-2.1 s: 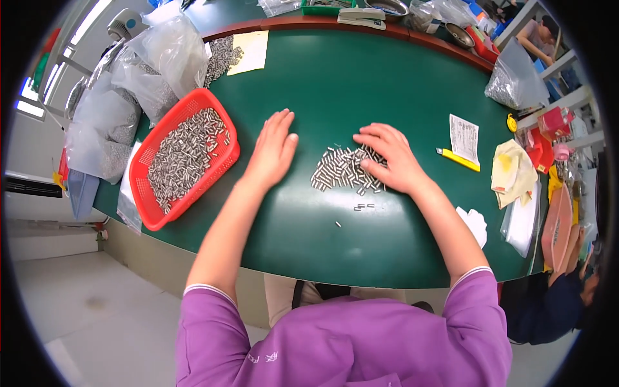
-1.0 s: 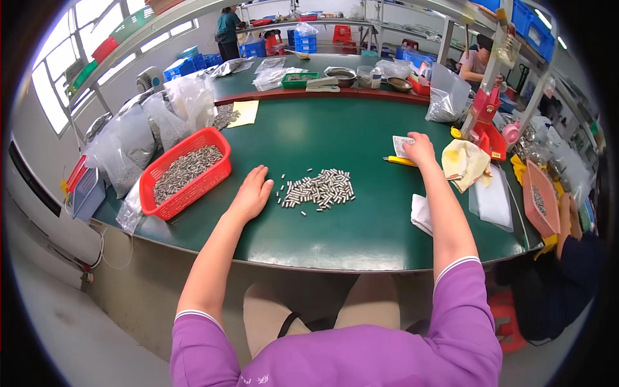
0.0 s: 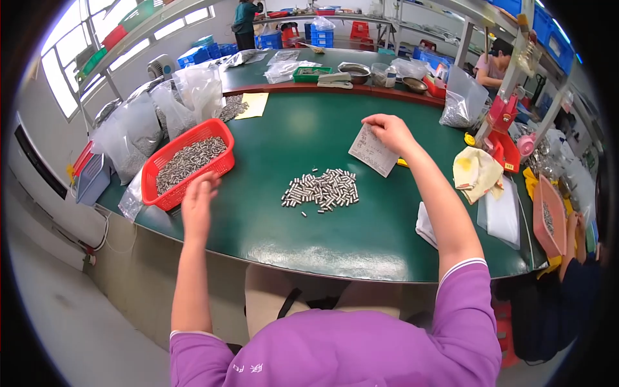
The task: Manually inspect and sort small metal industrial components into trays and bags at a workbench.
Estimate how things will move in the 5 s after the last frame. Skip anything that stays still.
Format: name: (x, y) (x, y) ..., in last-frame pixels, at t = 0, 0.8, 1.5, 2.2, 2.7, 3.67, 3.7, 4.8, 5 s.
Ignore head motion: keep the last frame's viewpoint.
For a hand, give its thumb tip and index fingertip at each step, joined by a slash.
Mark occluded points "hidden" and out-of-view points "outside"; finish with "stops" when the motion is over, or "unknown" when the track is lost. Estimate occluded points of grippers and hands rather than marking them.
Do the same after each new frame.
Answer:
red plastic basket of metal pins: (189, 164) (191, 173) (181, 256) (246, 299) (279, 290) (205, 271) (204, 271) (202, 268) (201, 267)
printed white paper slip: (373, 151) (363, 157) (356, 148) (363, 171) (334, 218) (271, 146) (269, 147) (170, 164) (153, 212)
pile of small metal pins: (322, 190) (322, 190) (322, 190) (324, 189) (309, 214) (234, 173) stops
left hand: (204, 181)/(208, 171) (167, 199)/(180, 201) (153, 293)/(163, 278) (214, 326)/(219, 313) (238, 301)/(248, 289) (178, 286)/(187, 276) (176, 286)/(186, 277) (177, 281)/(186, 273) (176, 281)/(184, 272)
right hand: (371, 127)/(364, 120) (365, 137)/(353, 125) (359, 132)/(347, 120) (373, 156)/(364, 141) (341, 199)/(330, 185) (284, 129)/(279, 121) (281, 131)/(276, 124) (183, 154)/(173, 154) (171, 210)/(162, 208)

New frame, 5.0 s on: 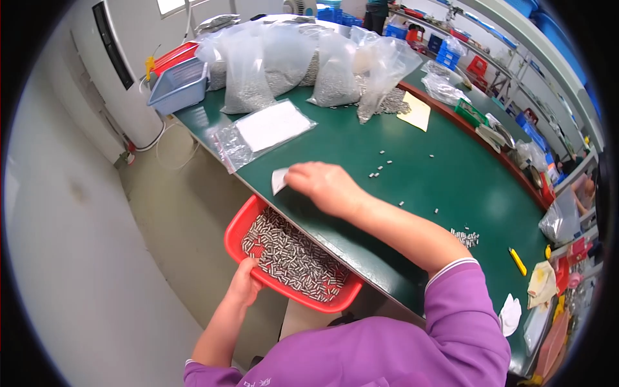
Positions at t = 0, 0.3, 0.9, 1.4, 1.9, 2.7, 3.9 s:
red plastic basket of metal pins: (292, 255) (299, 266) (300, 267) (300, 265) (293, 261) (295, 262) (305, 275)
printed white paper slip: (280, 180) (333, 181) (385, 128) (442, 148) stops
left hand: (256, 260)/(267, 250) (260, 269)/(270, 260) (264, 274)/(271, 262) (266, 277)/(273, 263) (263, 277)/(269, 265) (268, 282)/(274, 271) (276, 300)/(282, 288)
right hand: (303, 187)/(291, 178) (369, 192)/(357, 180) (406, 137)/(397, 128) (349, 136)/(347, 121) (339, 117)/(334, 110) (319, 131)/(316, 127) (329, 131)/(330, 116)

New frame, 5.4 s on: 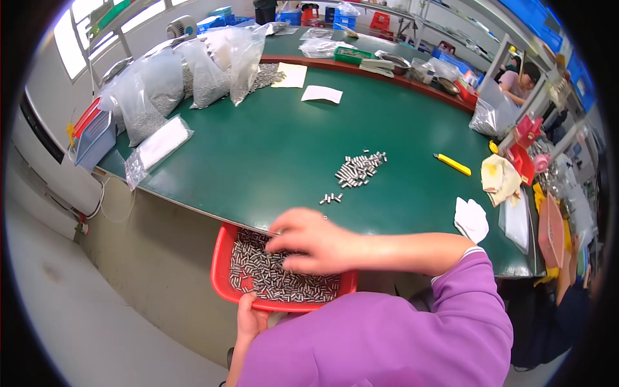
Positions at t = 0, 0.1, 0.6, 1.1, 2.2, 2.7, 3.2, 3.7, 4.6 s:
red plastic basket of metal pins: (283, 268) (287, 269) (298, 268) (295, 268) (273, 271) (199, 287) (167, 264) (140, 308) (127, 309)
white wiping cloth: (471, 219) (471, 219) (471, 219) (471, 219) (471, 219) (461, 214) (350, 190) (391, 124) (181, 245)
pile of small metal pins: (359, 170) (359, 170) (342, 172) (298, 248) hidden hidden hidden hidden hidden
left hand: (253, 293)/(259, 277) (257, 293)/(262, 277) (266, 284)/(272, 269) (265, 282)/(273, 268) (243, 298)/(249, 281) (175, 332)/(176, 315) (148, 325)/(146, 301) (138, 367)/(136, 347) (131, 370)/(128, 352)
right hand: (290, 260)/(278, 245) (321, 194)/(315, 173) (329, 175)/(332, 165) (296, 258)/(292, 247) (319, 282)/(296, 261) (452, 231)/(457, 211) (359, 203)/(357, 194) (391, 128)/(395, 124) (195, 246)/(192, 245)

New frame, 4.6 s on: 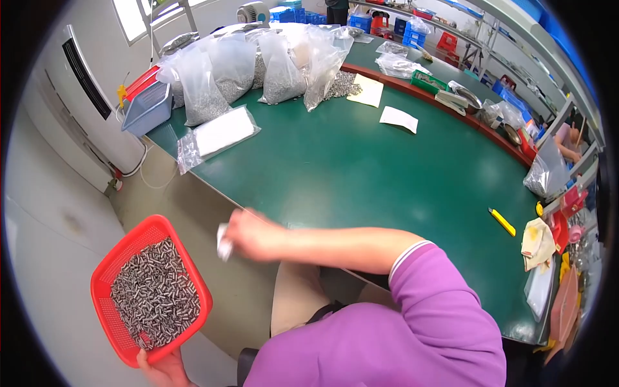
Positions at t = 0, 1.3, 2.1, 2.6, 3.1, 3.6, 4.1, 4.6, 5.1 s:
red plastic basket of metal pins: (151, 291) (262, 172) (289, 151) (316, 163) stops
white wiping cloth: (225, 242) (448, 270) (492, 217) (521, 320) (520, 273) (510, 276) (505, 279) stops
left hand: (140, 348)/(140, 328) (220, 198)/(233, 188) (247, 183)/(239, 177) (347, 247)/(362, 245) (382, 264)/(393, 257) (396, 262)/(401, 256) (396, 263)/(400, 257) (393, 262)/(398, 256) (392, 265)/(397, 259)
right hand: (238, 244)/(235, 243) (438, 282)/(438, 263) (488, 223)/(485, 210) (518, 327)/(522, 324) (515, 286)/(523, 268) (507, 275)/(513, 275) (501, 270)/(509, 275) (504, 254)/(510, 265) (508, 255)/(509, 259)

